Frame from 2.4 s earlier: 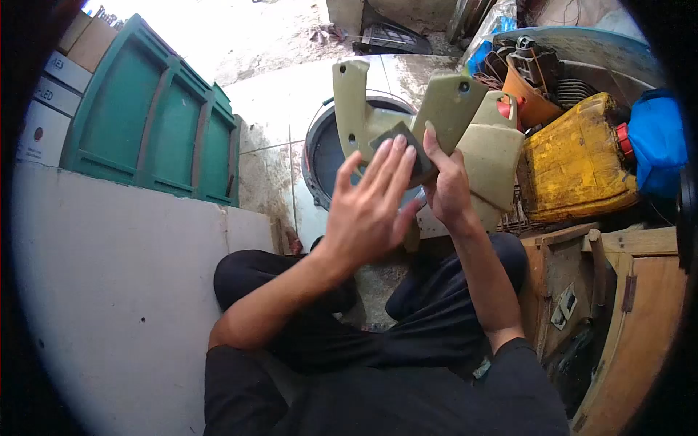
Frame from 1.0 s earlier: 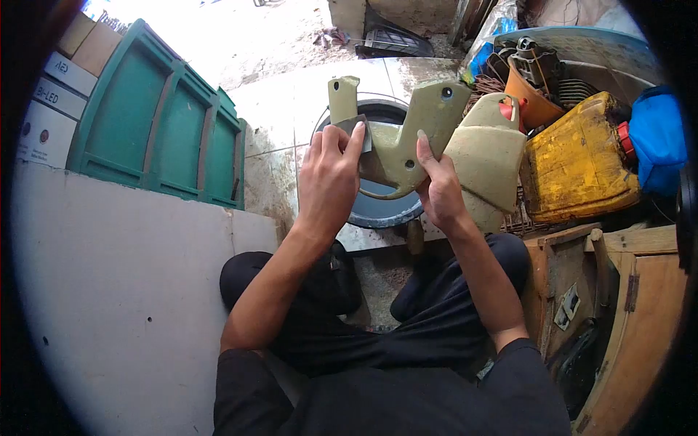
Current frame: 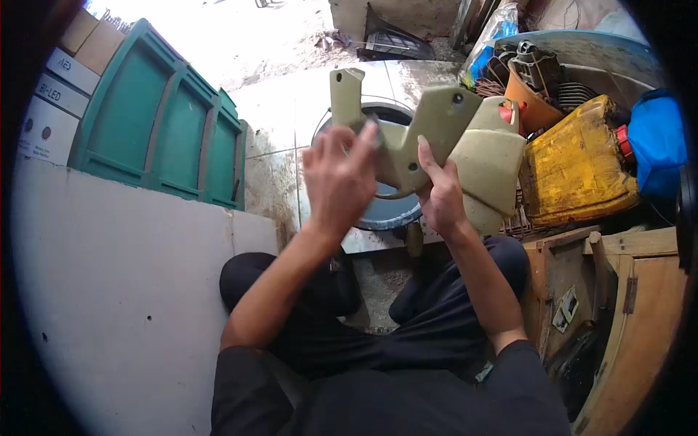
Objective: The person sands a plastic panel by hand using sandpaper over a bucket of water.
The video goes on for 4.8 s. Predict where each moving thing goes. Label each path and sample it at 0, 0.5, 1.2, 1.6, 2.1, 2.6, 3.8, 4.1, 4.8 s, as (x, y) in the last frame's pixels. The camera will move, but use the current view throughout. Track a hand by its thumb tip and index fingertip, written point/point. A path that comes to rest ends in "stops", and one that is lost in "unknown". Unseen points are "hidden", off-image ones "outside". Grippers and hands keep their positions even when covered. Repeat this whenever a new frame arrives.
small dark sandpaper piece: (365, 132) (360, 129) (352, 128) (380, 154) (368, 141) (354, 130) stops
left hand: (373, 165)/(383, 133) (369, 155)/(371, 127) (369, 150)/(371, 124) (380, 174)/(388, 146) (370, 159)/(371, 131) (368, 153)/(369, 127) (368, 151)/(370, 127) (371, 154)/(372, 127) (365, 146)/(371, 121)

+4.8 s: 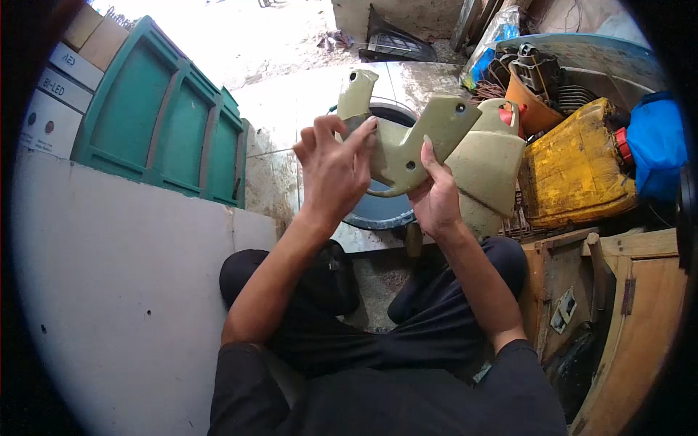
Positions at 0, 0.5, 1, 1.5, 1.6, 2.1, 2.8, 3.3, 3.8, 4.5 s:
small dark sandpaper piece: (360, 129) (362, 131) (363, 131) (360, 136) (338, 127) (371, 149) (383, 151) (370, 142) (378, 136) (382, 139)
left hand: (366, 146)/(372, 121) (367, 155)/(374, 126) (370, 156)/(374, 129) (361, 145)/(368, 125) (340, 133)/(344, 113) (365, 182)/(386, 145) (375, 181)/(383, 140) (363, 173)/(369, 130) (367, 166)/(381, 125) (373, 171)/(379, 124)
right hand: (429, 143)/(411, 137) (431, 142)/(412, 135) (434, 141)/(409, 132) (431, 141)/(409, 132) (428, 141)/(409, 129) (430, 140)/(404, 127) (433, 139)/(406, 124) (442, 141)/(415, 124) (441, 138)/(410, 121) (438, 138)/(405, 122)

